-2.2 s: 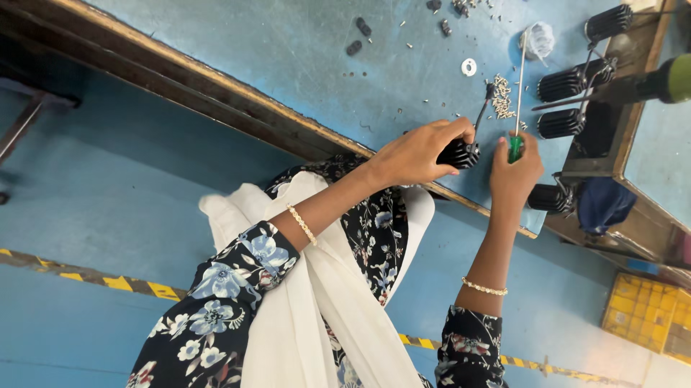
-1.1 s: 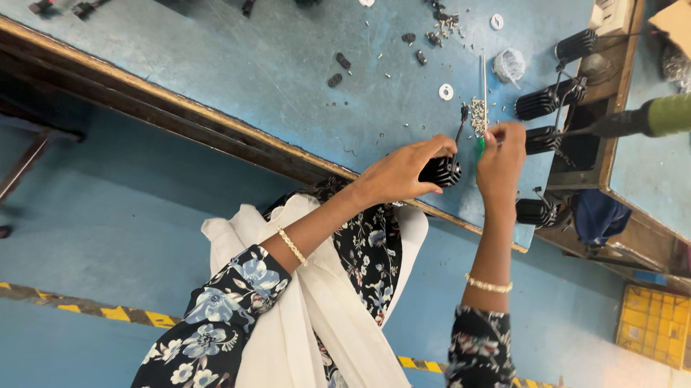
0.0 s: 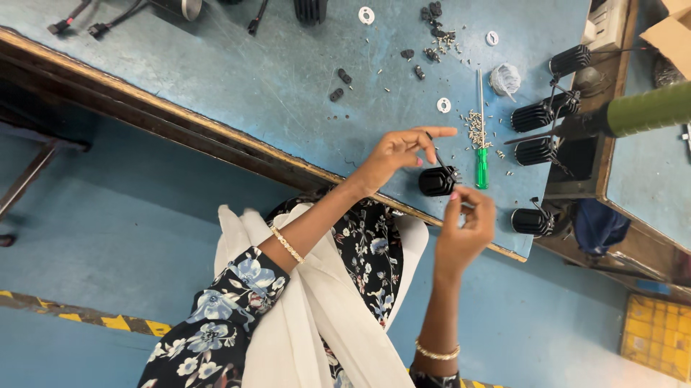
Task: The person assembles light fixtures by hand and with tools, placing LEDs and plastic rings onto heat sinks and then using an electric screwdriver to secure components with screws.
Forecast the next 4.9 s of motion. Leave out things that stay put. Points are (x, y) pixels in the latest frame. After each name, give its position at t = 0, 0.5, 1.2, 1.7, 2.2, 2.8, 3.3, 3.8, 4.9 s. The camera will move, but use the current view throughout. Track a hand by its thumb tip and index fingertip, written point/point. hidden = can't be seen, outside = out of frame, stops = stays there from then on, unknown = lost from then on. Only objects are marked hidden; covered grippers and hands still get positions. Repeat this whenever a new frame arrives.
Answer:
black finned heat sink with cable: (436, 181) (430, 175) (423, 173) stops
green-handled manual screwdriver: (482, 138) (482, 131) (481, 111) stops
left hand: (420, 165)/(428, 162) (413, 187)/(447, 130) (415, 191)/(436, 156) (415, 194)/(440, 153) (418, 196)/(437, 153) stops
right hand: (455, 193)/(458, 190) (474, 166)/(476, 158) (466, 140)/(468, 133) (465, 130)/(470, 127) (465, 180)/(461, 173) (454, 182)/(456, 175) (452, 193)/(460, 184) (451, 188)/(457, 179) (438, 189)/(440, 177)

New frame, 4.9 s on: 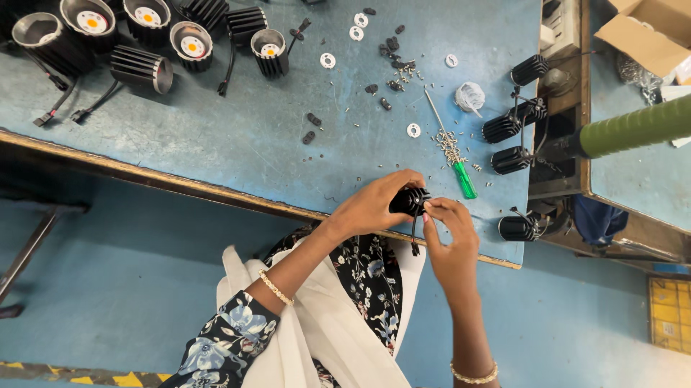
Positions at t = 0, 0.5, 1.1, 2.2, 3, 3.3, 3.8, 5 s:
olive green electric screwdriver: (624, 130) (644, 123) (639, 172) (594, 166) (587, 165) (586, 162) (600, 142) (629, 148)
right hand: (426, 217)/(426, 206) (665, 107)/outside outside/(628, 143) (684, 192)/(571, 157) (675, 193)/(565, 158) (653, 192)/(556, 153) (632, 168)/(543, 127) (665, 176)/(560, 139)

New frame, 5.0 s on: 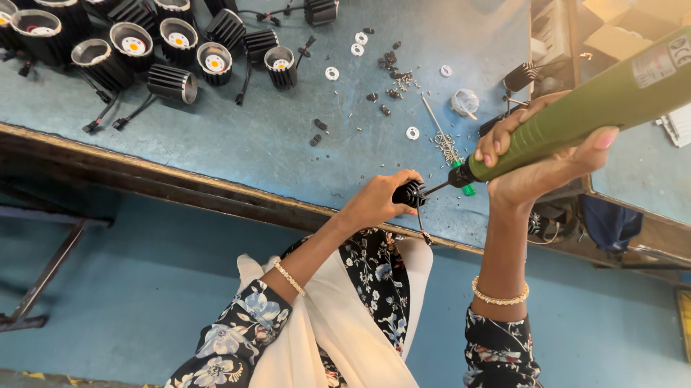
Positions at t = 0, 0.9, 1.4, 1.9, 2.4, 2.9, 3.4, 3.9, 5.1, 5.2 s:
olive green electric screwdriver: (572, 116) (615, 163) (582, 150) (565, 128) (566, 148) (599, 137) (606, 128) (595, 124) (568, 135) (567, 140)
right hand: (620, 148)/(533, 127) (688, 195)/(587, 162) (640, 179)/(551, 150) (634, 156)/(529, 144) (624, 181)/(531, 157) (631, 168)/(546, 138) (640, 173)/(554, 137) (611, 164)/(533, 143) (519, 118)/(551, 125) (519, 126)/(550, 134)

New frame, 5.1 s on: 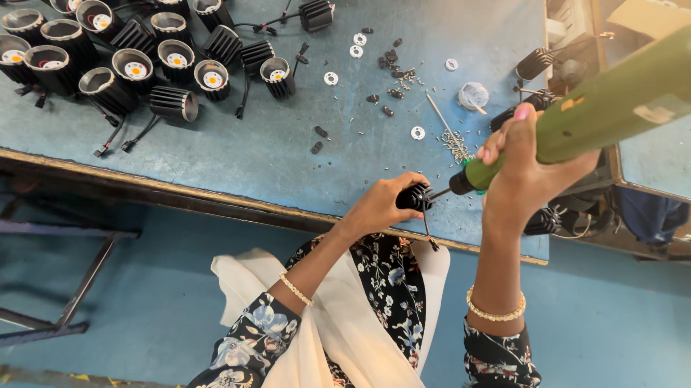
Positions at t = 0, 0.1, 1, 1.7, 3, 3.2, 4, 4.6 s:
olive green electric screwdriver: (581, 121) (581, 127) (607, 114) (611, 117) (608, 107) (607, 108) (660, 92) (670, 94)
left hand: (423, 218)/(426, 184) (424, 219)/(426, 184) (425, 219)/(428, 184) (424, 220)/(427, 185) (424, 220)/(426, 183) (424, 220)/(426, 185) (423, 200)/(422, 179) (419, 196)/(421, 179)
right hand: (524, 107)/(561, 110) (524, 115)/(561, 120) (534, 112)/(543, 120) (538, 144)/(551, 129) (534, 118)/(545, 129) (534, 122)/(550, 127) (629, 82)/(640, 89) (619, 112)/(636, 90)

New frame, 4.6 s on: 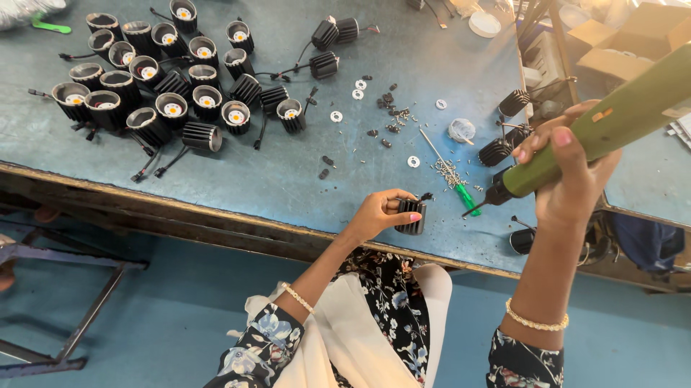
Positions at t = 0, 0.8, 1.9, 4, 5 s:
black finned heat sink with cable: (409, 216) (311, 176) hidden hidden (21, 74)
black finned heat sink with wired LED chip: hidden hidden outside (404, 16) (418, 233)
left hand: (415, 217)/(417, 203) (312, 159)/(323, 155) (74, 53)/(30, 52) (410, 35)/(412, 34) (412, 186)/(400, 183)
right hand: (559, 135)/(571, 121) (447, 202)/(456, 198) (454, 219)/(457, 217) (444, 221)/(444, 221) (398, 246)/(420, 219)

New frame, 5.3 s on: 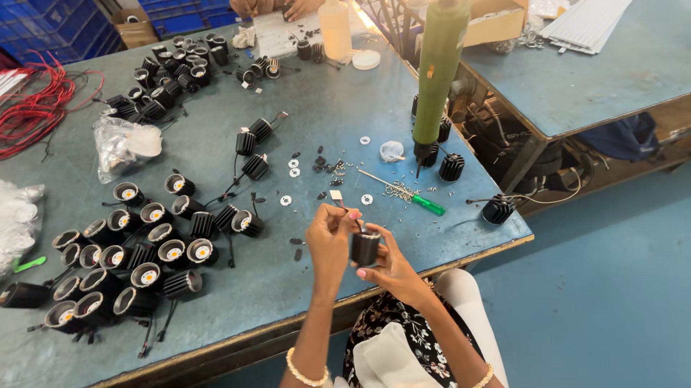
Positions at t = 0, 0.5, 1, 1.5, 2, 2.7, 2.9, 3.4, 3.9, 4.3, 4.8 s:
black finned heat sink with wired LED chip: (365, 248) (370, 248) (361, 251) (344, 240) (359, 253) (376, 267) (375, 267) (363, 250) (366, 256) stops
left hand: (354, 212)/(348, 218) (391, 258)/(381, 233) (381, 252)/(377, 248) (370, 243)/(361, 235) (390, 259)/(370, 245) (401, 281)/(384, 258) (399, 281)/(383, 260) (392, 263)/(370, 236) (369, 251)/(364, 248) (371, 251)/(367, 246) (364, 253)/(365, 244)
right hand: (360, 270)/(367, 228) (374, 271)/(384, 239) (377, 276)/(372, 270) (377, 281)/(378, 276) (395, 268)/(393, 259) (391, 269)/(387, 262) (389, 267)/(387, 260) (376, 245)/(370, 241) (376, 245)/(372, 236) (375, 240)/(375, 235) (378, 244)/(375, 240)

